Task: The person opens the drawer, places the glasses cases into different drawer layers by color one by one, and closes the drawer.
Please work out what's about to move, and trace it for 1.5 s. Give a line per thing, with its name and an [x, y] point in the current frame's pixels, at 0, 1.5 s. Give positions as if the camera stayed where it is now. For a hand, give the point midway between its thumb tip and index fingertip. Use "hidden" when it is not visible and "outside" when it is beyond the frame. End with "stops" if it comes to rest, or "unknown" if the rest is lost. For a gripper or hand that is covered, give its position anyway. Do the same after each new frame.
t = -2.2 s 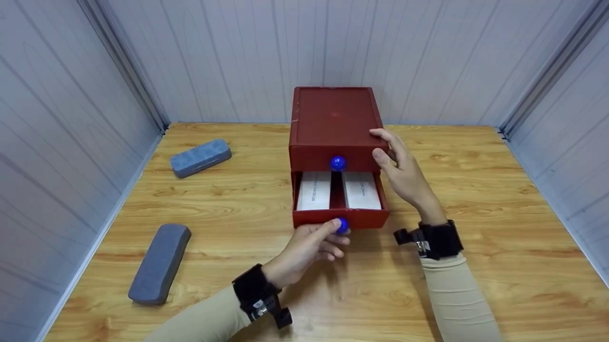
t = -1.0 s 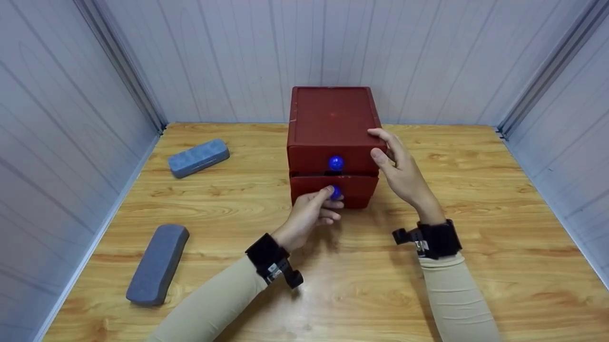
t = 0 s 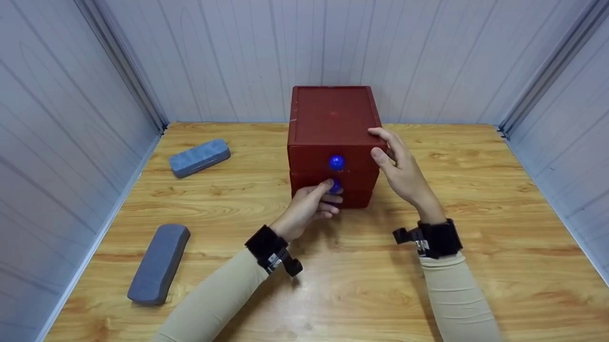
left hand: [334, 186] [341, 164]
right hand: [367, 138] [377, 127]

